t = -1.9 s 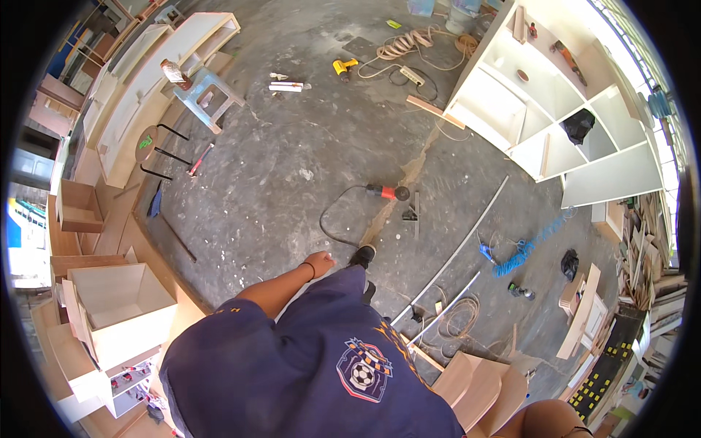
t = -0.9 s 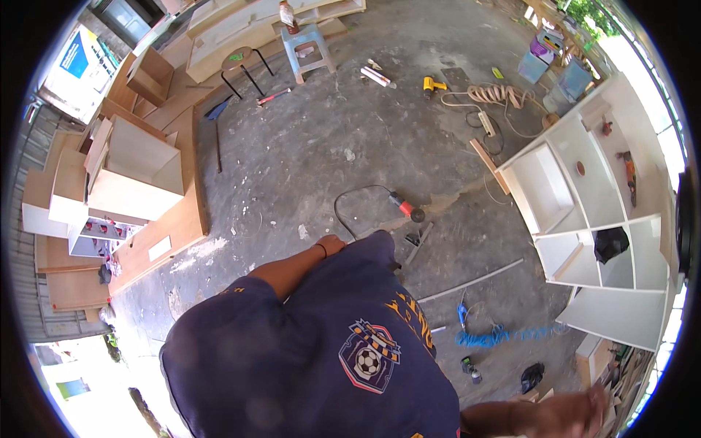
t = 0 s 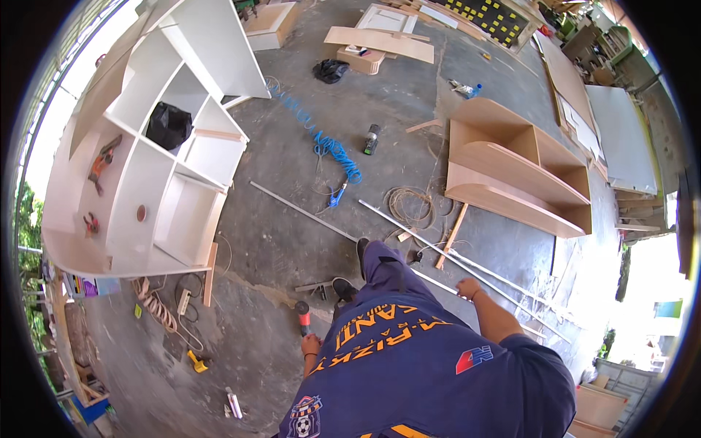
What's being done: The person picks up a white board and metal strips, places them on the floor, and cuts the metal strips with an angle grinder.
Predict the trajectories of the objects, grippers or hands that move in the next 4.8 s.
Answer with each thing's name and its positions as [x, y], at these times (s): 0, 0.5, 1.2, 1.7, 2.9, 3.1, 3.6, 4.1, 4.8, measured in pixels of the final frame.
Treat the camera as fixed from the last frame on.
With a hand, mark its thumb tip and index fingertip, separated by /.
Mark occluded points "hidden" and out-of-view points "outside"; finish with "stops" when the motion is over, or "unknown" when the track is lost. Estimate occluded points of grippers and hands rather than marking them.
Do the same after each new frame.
left hand: [319, 334]/[319, 333] [301, 272]/[297, 270] [295, 194]/[292, 198] [318, 101]/[318, 105] [427, 37]/[422, 40] [466, 28]/[462, 31] [472, 26]/[468, 27] [452, 32]/[452, 33] [439, 14]/[438, 15]
right hand: [453, 288]/[454, 286] [413, 226]/[411, 223] [430, 220]/[428, 225] [414, 171]/[413, 174] [488, 100]/[485, 102] [489, 119]/[489, 121] [501, 64]/[498, 68] [462, 50]/[457, 52] [441, 26]/[437, 27]

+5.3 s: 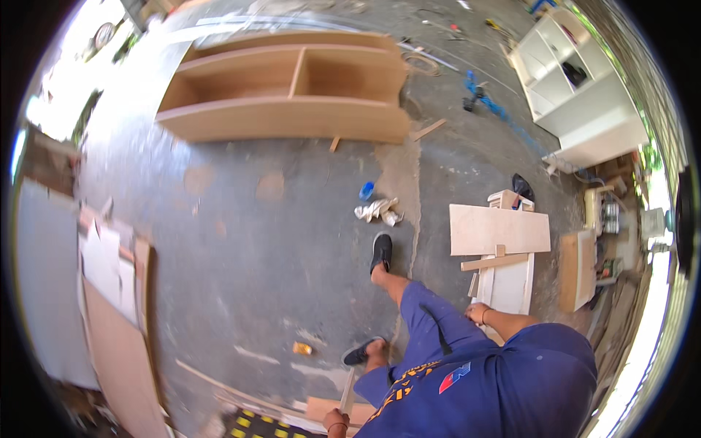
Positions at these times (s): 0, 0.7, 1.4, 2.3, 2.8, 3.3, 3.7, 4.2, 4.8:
white rectangular board: [347, 392] [380, 177] [447, 49] [432, 20] [421, 13] [410, 9] [391, 18] [389, 23] [400, 17]
left hand: [348, 413]/[338, 413] [357, 195]/[348, 190] [432, 31]/[426, 35] [429, 13]/[426, 18] [422, 9]/[422, 13] [418, 9]/[417, 12] [400, 20]/[400, 22] [394, 21]/[392, 31] [434, 12]/[433, 18]
right hand: [461, 312]/[461, 314] [460, 282]/[456, 282] [500, 161]/[496, 165] [508, 84]/[506, 88] [502, 54]/[500, 57] [495, 26]/[494, 29] [491, 27]/[491, 29] [489, 22]/[490, 23] [503, 34]/[503, 36]

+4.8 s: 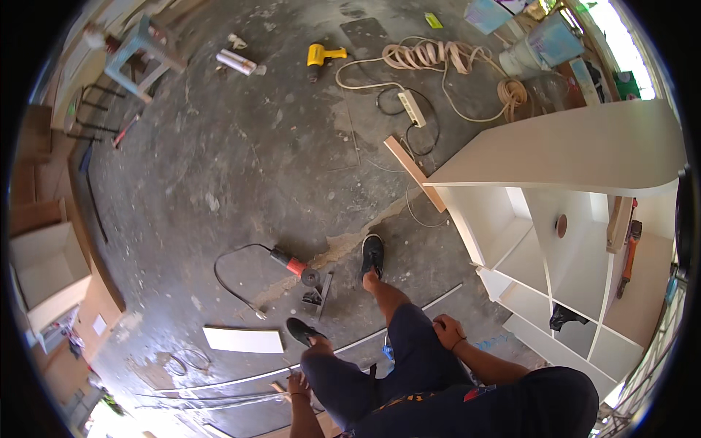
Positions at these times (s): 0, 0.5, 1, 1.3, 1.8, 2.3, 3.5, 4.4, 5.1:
cream power strip: [411, 107] [411, 107] [411, 107] [416, 104] [440, 33] outside hidden [188, 306] [245, 331]
left hand: [287, 370]/[294, 366] [292, 311]/[295, 311] [277, 155]/[270, 165] [351, 124]/[345, 131] [414, 73]/[417, 62] outside unknown
right hand: [433, 324]/[434, 321] [430, 255]/[428, 257] [397, 155]/[397, 157] [404, 129]/[400, 141] [399, 77]/[407, 74] outside [328, 15]/[365, 34] [146, 273]/[155, 265] [204, 323]/[206, 317]

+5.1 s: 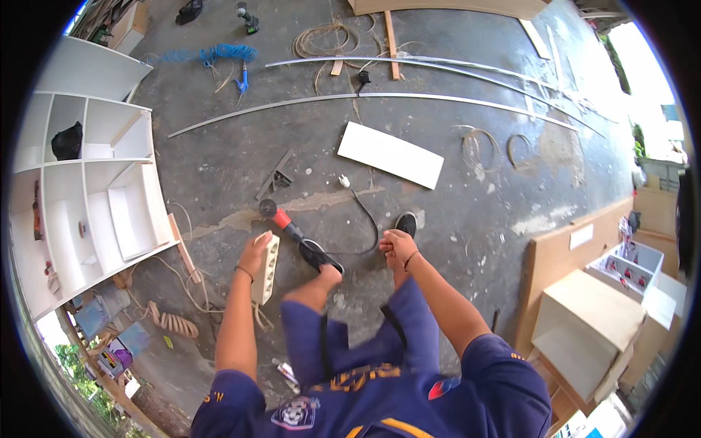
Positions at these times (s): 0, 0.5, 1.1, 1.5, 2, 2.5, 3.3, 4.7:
red and black angle grinder: [282, 220] [282, 220] [282, 220] [282, 220] [282, 220] [282, 220] [275, 214] [466, 191]
cream power strip: [265, 268] [303, 251] [302, 214] [302, 214] [319, 230] [321, 242] [273, 294] hidden
left hand: [266, 236]/[272, 239] [299, 214]/[310, 226] [288, 182]/[303, 190] [288, 185]/[302, 193] [308, 201]/[320, 210] [307, 215]/[318, 220] [277, 271]/[275, 279] [372, 177]/[385, 143]
right hand: [383, 230]/[380, 233] [344, 189]/[351, 180] [309, 197]/[314, 191] [303, 201]/[311, 196] [321, 217]/[329, 211] [317, 232]/[326, 227] [276, 225]/[284, 211] [457, 194]/[465, 194]

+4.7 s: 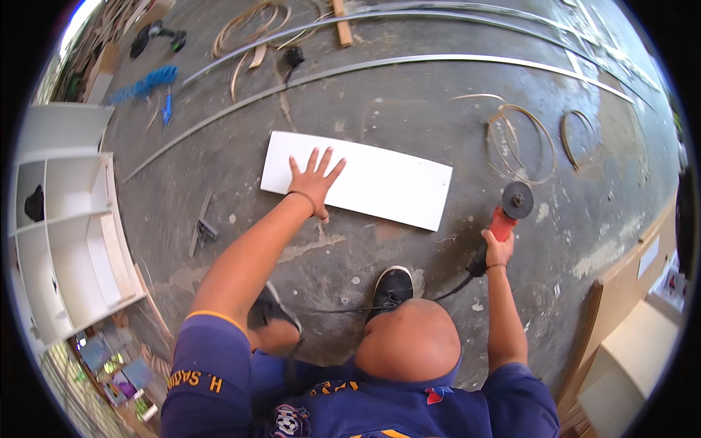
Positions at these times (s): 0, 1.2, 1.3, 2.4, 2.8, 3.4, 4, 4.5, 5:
white rectangular board: [357, 178] [386, 155] [384, 156] [394, 144] stops
red and black angle grinder: [502, 224] [511, 236] [511, 236] [511, 236] [512, 237] [467, 215] [467, 220] stops
long silver metal strip: [367, 65] [367, 65] [367, 65] [369, 146] [383, 139] [349, 153] stops
left hand: [323, 219]/[340, 157] [312, 92]/[309, 82] [310, 91]/[307, 83] [303, 177]/[306, 165] [298, 178]/[303, 165] [431, 275]/[421, 223] [440, 279]/[436, 237] [427, 271]/[427, 232] [429, 271]/[427, 242]
right hand: [487, 230]/[501, 226] [420, 266]/[419, 222] [419, 266]/[418, 223] [455, 222]/[469, 207] [505, 240]/[514, 243] [463, 219]/[458, 214] [480, 218]/[460, 206] [475, 215]/[462, 203] [477, 218]/[460, 210]

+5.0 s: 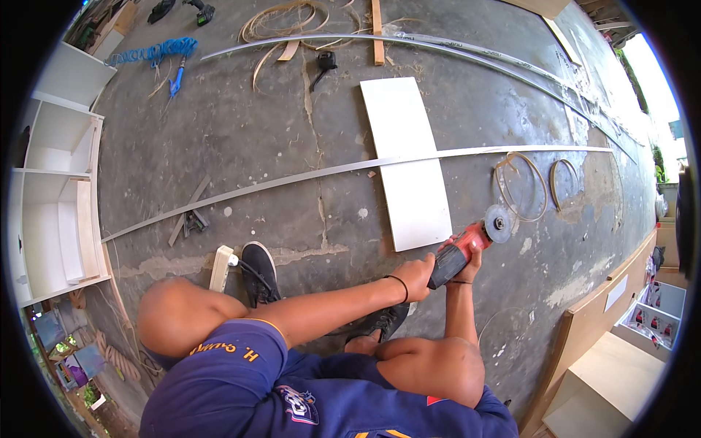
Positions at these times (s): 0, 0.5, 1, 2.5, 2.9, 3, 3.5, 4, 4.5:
red and black angle grinder: [469, 243] [464, 252] [464, 256] [445, 213] [442, 211] stops
long silver metal strip: [356, 166] [356, 166] [356, 166] [370, 194] stops
left hand: [424, 288]/[424, 261] [422, 292]/[423, 268] [426, 299]/[423, 273] [356, 200]/[343, 200] stops
right hand: [474, 243]/[457, 235] [470, 250]/[456, 242] [470, 253]/[454, 246] [435, 223]/[447, 213] stops

